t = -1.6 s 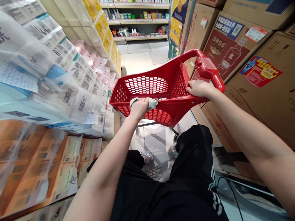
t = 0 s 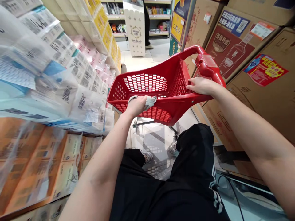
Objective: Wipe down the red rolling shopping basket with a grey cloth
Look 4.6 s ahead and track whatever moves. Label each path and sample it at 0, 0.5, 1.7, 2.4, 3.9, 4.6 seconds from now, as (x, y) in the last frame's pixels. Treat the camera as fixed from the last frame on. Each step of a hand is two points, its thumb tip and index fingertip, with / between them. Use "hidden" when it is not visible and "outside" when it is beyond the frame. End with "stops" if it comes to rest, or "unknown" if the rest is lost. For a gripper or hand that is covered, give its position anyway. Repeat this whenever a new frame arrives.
grey cloth: (145, 101) (114, 110) (161, 101) (140, 107) (164, 103) (123, 116)
left hand: (149, 105)/(149, 101) (117, 113)/(119, 110) (167, 105)/(163, 101) (145, 109)/(145, 105) (167, 104)/(169, 98) (126, 116)/(129, 112)
right hand: (185, 87)/(189, 85) (186, 87)/(188, 81) (176, 86)/(182, 83) (180, 86)/(186, 84) unknown

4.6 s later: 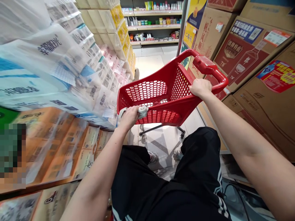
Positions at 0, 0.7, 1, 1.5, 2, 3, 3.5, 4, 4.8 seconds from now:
grey cloth: (136, 112) (151, 110) (132, 114) (140, 113) (144, 110) (147, 108) (142, 108) stops
left hand: (139, 113)/(141, 110) (151, 111)/(153, 109) (134, 117)/(136, 112) (142, 114)/(145, 109) (154, 109)/(154, 105) (159, 108)/(155, 104) (149, 110)/(150, 103) (150, 111)/(147, 108) (152, 108)/(149, 103)
right hand: (190, 86)/(195, 84) (178, 96)/(184, 98) (180, 94)/(185, 97) (180, 94)/(184, 96) (181, 93)/(184, 95) (181, 93)/(183, 93) (180, 92)/(183, 93) (182, 92)/(185, 93) (183, 89)/(187, 90)

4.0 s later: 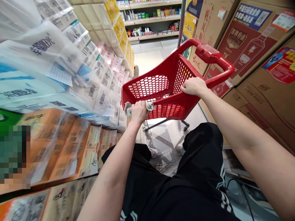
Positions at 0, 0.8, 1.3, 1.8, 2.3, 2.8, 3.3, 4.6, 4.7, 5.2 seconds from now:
grey cloth: (139, 107) (140, 105) (142, 104) (128, 107) (139, 106) (140, 106) (140, 106) (134, 108) (135, 108) (137, 107)
left hand: (149, 108)/(145, 105) (151, 105)/(148, 100) (152, 104)/(149, 100) (135, 109)/(135, 103) (149, 110)/(147, 97) (146, 104)/(146, 102) (143, 105)/(146, 101) (138, 110)/(138, 104) (139, 111)/(139, 102) (145, 109)/(139, 103)
right hand: (182, 87)/(185, 88) (182, 84)/(186, 85) (182, 82)/(185, 82) (177, 83)/(180, 83) (179, 85)/(182, 84) (180, 85)/(182, 84) (179, 84)/(182, 84) (182, 83)/(185, 84) stops

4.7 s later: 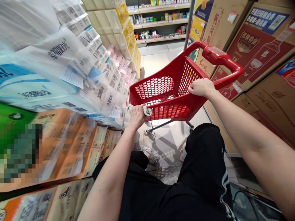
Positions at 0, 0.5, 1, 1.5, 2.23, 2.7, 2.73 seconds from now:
grey cloth: (141, 110) (143, 110) (142, 112) (159, 107) (137, 112) (145, 114) (148, 114)
left hand: (145, 114)/(145, 105) (151, 112)/(145, 106) (145, 112)/(146, 110) (168, 105)/(169, 101) (141, 114)/(142, 110) (147, 113)/(147, 114) (149, 114)/(148, 114)
right hand: (190, 88)/(193, 89) (190, 88)/(193, 88) (191, 88)/(195, 89) (186, 89)/(192, 89) (188, 88)/(194, 89) (168, 100)/(175, 103) (166, 101)/(172, 104)

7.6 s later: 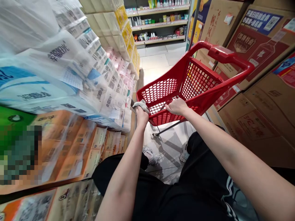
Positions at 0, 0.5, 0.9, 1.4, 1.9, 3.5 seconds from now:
grey cloth: (145, 113) (142, 108) (147, 111) (153, 113) (156, 112) (164, 116)
right hand: (166, 105)/(172, 108) (168, 104)/(173, 107) (169, 103)/(173, 105) (170, 102)/(173, 104) (169, 101)/(173, 103) (173, 99)/(176, 102)

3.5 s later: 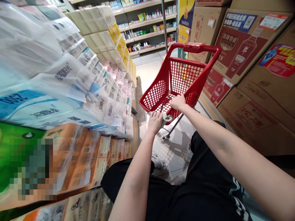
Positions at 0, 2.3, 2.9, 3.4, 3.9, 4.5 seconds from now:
grey cloth: (163, 118) (159, 113) hidden hidden (157, 117) (157, 119)
left hand: (162, 118)/(163, 117) (162, 113)/(157, 109) unknown
right hand: (169, 101)/(173, 104) (173, 104)/(176, 107) (174, 104)/(177, 107) (162, 108)/(169, 112) (164, 108)/(170, 112) (165, 109)/(170, 113)

